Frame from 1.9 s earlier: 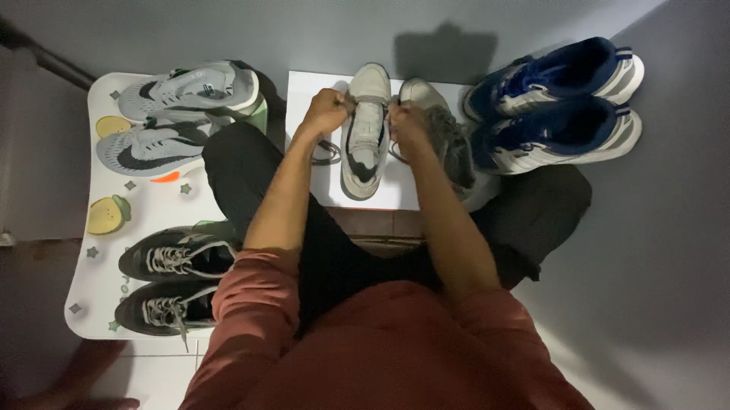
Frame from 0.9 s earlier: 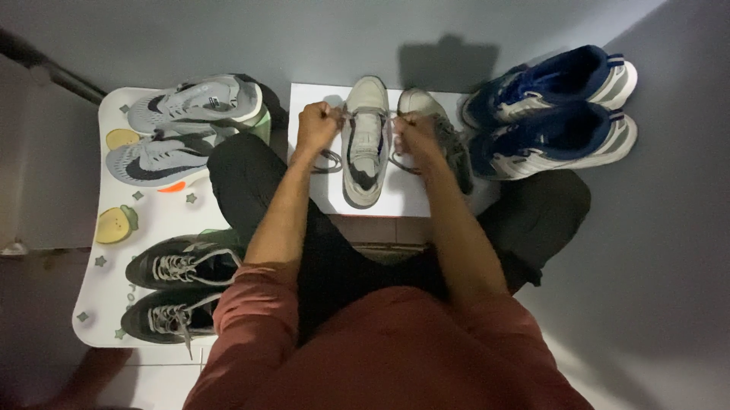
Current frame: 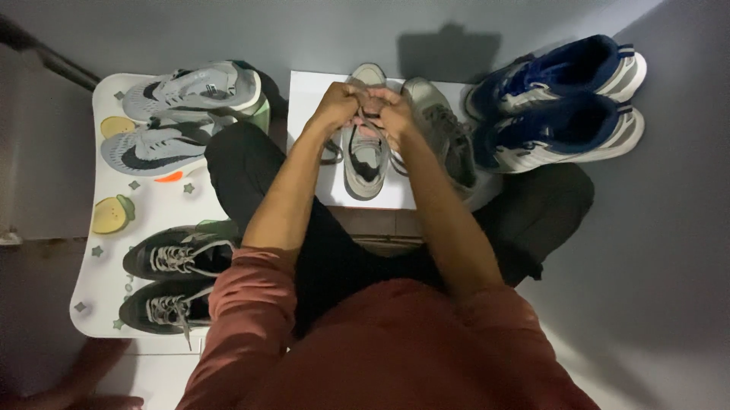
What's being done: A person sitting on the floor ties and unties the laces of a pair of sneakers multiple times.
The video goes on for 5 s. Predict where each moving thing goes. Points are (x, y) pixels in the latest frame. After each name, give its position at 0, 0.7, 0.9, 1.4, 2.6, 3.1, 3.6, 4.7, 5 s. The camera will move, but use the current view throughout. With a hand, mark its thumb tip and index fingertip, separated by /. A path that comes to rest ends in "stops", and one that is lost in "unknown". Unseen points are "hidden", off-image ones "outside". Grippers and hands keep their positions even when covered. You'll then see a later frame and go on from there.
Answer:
grey shoelace: (366, 116) (363, 109) (368, 108) (366, 103) (372, 122) (368, 102) (360, 109) (382, 103) (380, 104)
left hand: (361, 100)/(369, 107) (338, 91)/(347, 96) (341, 94)/(348, 91) (324, 102)/(331, 87) (365, 136)/(367, 127) (348, 106)/(350, 102) (345, 115)/(355, 118) (378, 121)/(380, 112) (374, 119)/(376, 111)
right hand: (368, 99)/(367, 90) (388, 91)/(388, 98) (417, 87)/(418, 80) (415, 103)/(415, 102) (369, 112)/(371, 111) (403, 111)/(413, 116) (364, 114)/(360, 111) (406, 113)/(396, 110) (390, 107)/(383, 107)

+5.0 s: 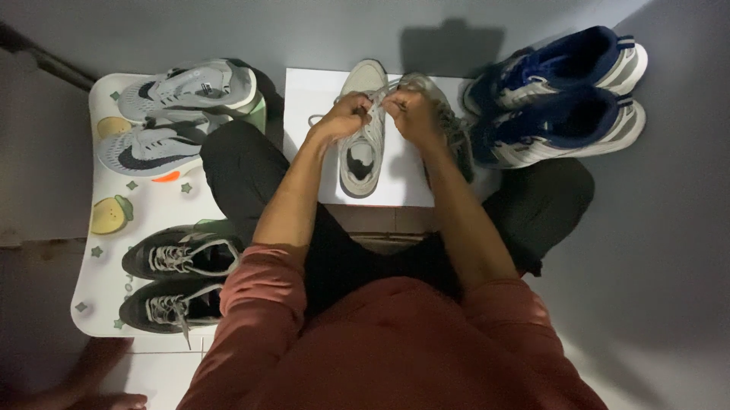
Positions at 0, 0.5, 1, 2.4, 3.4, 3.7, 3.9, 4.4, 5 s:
grey shoelace: (376, 99) (376, 102) (376, 102) (360, 98) (362, 100) stops
left hand: (371, 115)/(373, 107) (378, 118)/(377, 110) (369, 114)/(375, 109) (345, 115)/(352, 111) (351, 108)/(352, 111) (353, 109)/(356, 108) (352, 112)/(355, 111) (349, 119)/(354, 108) (351, 114)/(358, 105)
right hand: (386, 102)/(379, 103) (381, 104)/(383, 107) (385, 112)/(388, 117) (376, 106)/(374, 116) (364, 110)/(371, 115) (367, 105)/(369, 106) (366, 108)/(372, 113) (369, 110)/(366, 106) (369, 111)/(366, 105)

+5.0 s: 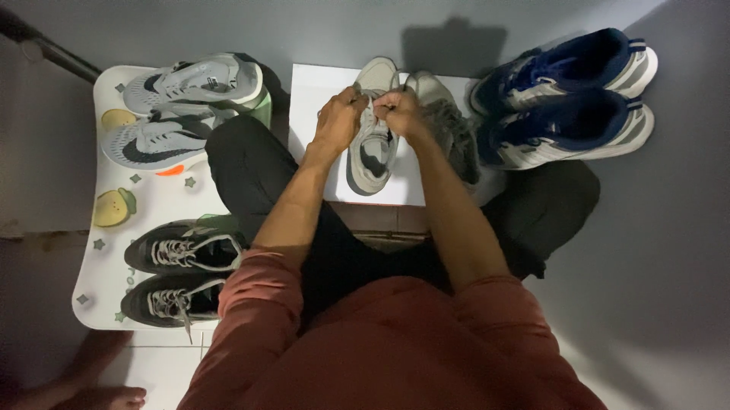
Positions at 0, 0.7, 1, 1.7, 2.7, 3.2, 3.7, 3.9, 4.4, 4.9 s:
left hand: (357, 111)/(365, 102) (363, 108)/(359, 101) (363, 106)/(364, 109) (371, 120)/(372, 100) (358, 115)/(356, 107) (353, 105)/(356, 112) (351, 109)/(352, 116) (335, 113)/(338, 119) (367, 113)/(359, 110) (359, 121)/(355, 105)
right hand: (375, 108)/(372, 103) (374, 107)/(368, 105) (374, 114)/(367, 107) (375, 112)/(374, 102) (398, 110)/(397, 109) (390, 114)/(387, 116) (408, 120)/(422, 126) (399, 139)/(407, 138) (374, 108)/(388, 109) (389, 117)/(410, 94)

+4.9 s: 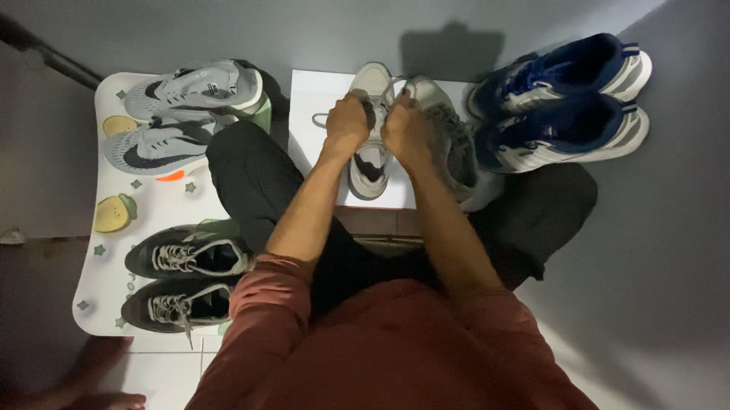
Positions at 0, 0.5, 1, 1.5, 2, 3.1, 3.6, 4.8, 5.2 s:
left hand: (358, 126)/(353, 110) (364, 113)/(359, 116) (368, 111)/(363, 110) (341, 109)/(345, 117) (349, 110)/(347, 120) (340, 115)/(336, 127) (372, 116)/(361, 119) (344, 102)/(344, 113) (335, 101)/(339, 112)
right hand: (387, 122)/(408, 99) (392, 114)/(392, 122) (399, 113)/(396, 115) (396, 111)/(400, 122) (401, 118)/(403, 122) (411, 119)/(411, 123) (390, 118)/(401, 126) (410, 106)/(401, 102) (420, 106)/(410, 106)

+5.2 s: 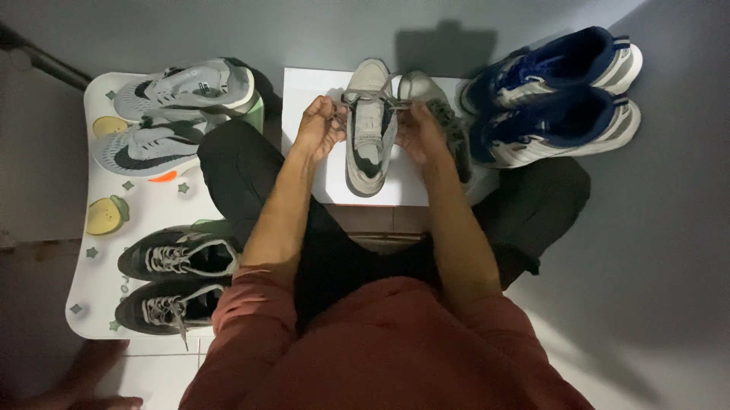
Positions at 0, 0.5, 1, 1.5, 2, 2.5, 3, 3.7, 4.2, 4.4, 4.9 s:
left hand: (327, 98)/(332, 109) (318, 97)/(323, 106) (326, 110)/(330, 117) (364, 107)/(349, 103) (358, 103)/(354, 107) (339, 96)/(341, 113) (330, 97)/(335, 112) (315, 101)/(324, 108) (322, 105)/(326, 109) (340, 99)/(343, 98) (348, 101)/(348, 113)
right hand: (412, 103)/(402, 103) (421, 97)/(411, 100) (409, 109)/(405, 110) (381, 116)/(396, 123) (395, 101)/(397, 109) (402, 102)/(397, 110) (411, 105)/(405, 109) (422, 103)/(410, 103) (412, 109)/(406, 107) (407, 110)/(396, 104) (392, 104)/(393, 126)

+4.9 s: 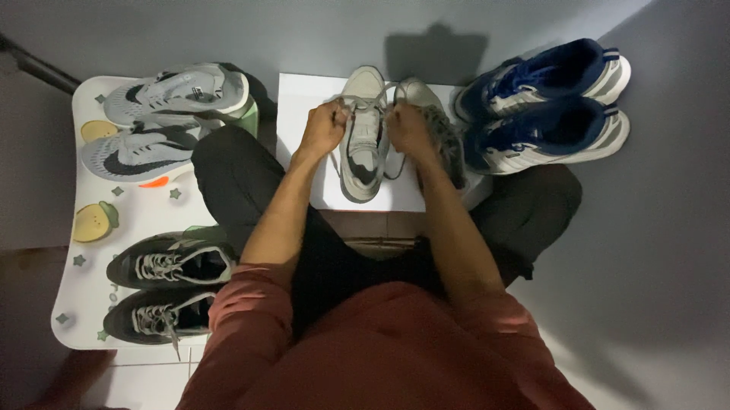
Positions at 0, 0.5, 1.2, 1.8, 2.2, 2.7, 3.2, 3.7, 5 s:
left hand: (344, 108)/(343, 120) (339, 114)/(341, 118) (332, 107)/(336, 113) (328, 109)/(334, 115) (327, 108)/(332, 117) (321, 109)/(326, 115) (317, 112)/(322, 115) (308, 115)/(311, 117) (338, 110)/(336, 120)
right hand: (388, 112)/(389, 133) (387, 110)/(386, 121) (400, 112)/(396, 111) (402, 112)/(398, 114) (408, 116)/(400, 116) (413, 114)/(404, 115) (413, 114)/(414, 111) (431, 117)/(411, 115) (385, 111)/(390, 117)

